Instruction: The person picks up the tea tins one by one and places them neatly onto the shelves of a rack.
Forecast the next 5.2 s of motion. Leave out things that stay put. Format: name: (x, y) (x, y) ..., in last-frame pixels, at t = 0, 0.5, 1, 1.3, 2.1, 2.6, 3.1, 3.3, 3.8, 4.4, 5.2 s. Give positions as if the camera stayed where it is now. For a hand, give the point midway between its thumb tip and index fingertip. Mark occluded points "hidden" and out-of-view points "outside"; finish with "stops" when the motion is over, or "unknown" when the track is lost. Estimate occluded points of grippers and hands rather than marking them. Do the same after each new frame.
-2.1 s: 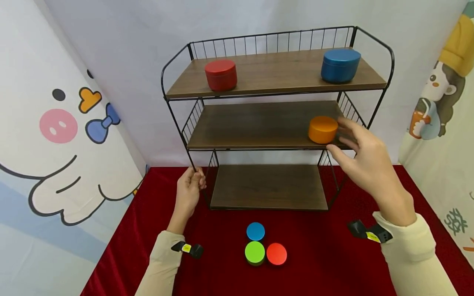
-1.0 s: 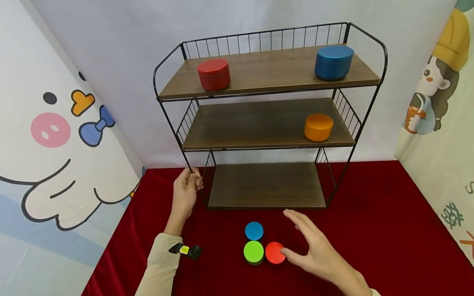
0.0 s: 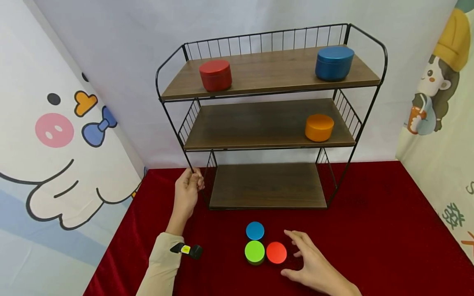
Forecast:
small red round tea tin: (276, 253) (276, 253) (276, 253) (276, 253) (275, 250) (276, 240) (272, 229) (271, 226) (266, 211) (257, 191) (247, 163)
right hand: (277, 245) (273, 245) (271, 246) (271, 247) (270, 246) (271, 235) (268, 225) (267, 222) (263, 209) (255, 191) (245, 164)

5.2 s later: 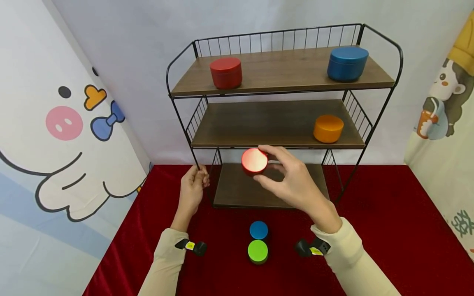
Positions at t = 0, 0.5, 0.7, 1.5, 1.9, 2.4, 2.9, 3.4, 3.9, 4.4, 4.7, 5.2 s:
small red round tea tin: (254, 162) (242, 144) (237, 138) (234, 131) stops
right hand: (252, 163) (241, 146) (237, 140) (234, 134) (235, 133) (242, 139) (245, 177) (253, 213) (272, 219) (267, 221) (262, 223) (257, 225)

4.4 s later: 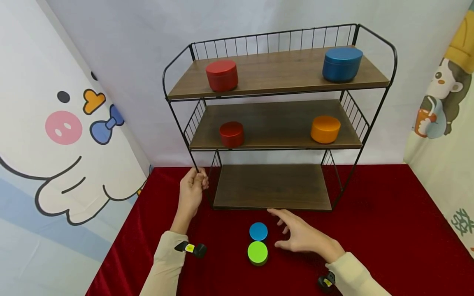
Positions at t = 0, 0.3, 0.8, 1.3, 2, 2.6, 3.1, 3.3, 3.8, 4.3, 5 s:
small blue round tea tin: (258, 232) (258, 232) (258, 232) (259, 232) (261, 230) (269, 221) (278, 215) (282, 212) (291, 205) (298, 201) (303, 196)
right hand: (266, 222) (261, 224) (257, 226) (256, 227) (258, 226) (266, 217) (274, 211) (278, 209) (287, 202) (293, 199) (299, 194)

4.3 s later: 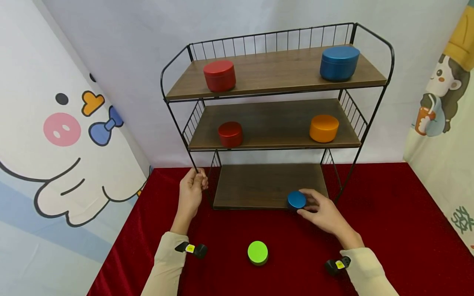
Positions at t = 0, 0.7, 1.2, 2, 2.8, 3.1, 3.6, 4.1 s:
right hand: (292, 198) (298, 193) (300, 193) (301, 193) (305, 206) (298, 218) (279, 234) (262, 237)

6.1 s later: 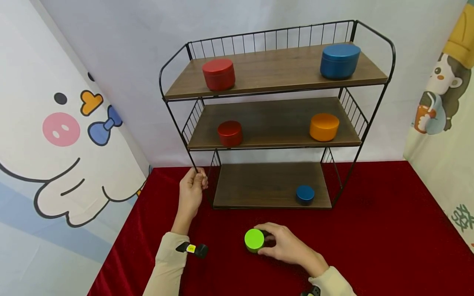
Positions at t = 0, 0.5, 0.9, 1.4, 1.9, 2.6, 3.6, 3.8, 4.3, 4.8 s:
lime green round tea tin: (254, 240) (250, 230) (248, 223) (243, 220) (241, 217) (240, 209) (238, 203) (237, 202) (238, 199) (237, 194)
right hand: (251, 235) (248, 225) (246, 219) (241, 216) (239, 212) (238, 205) (236, 200) (236, 199) (236, 196) (235, 192)

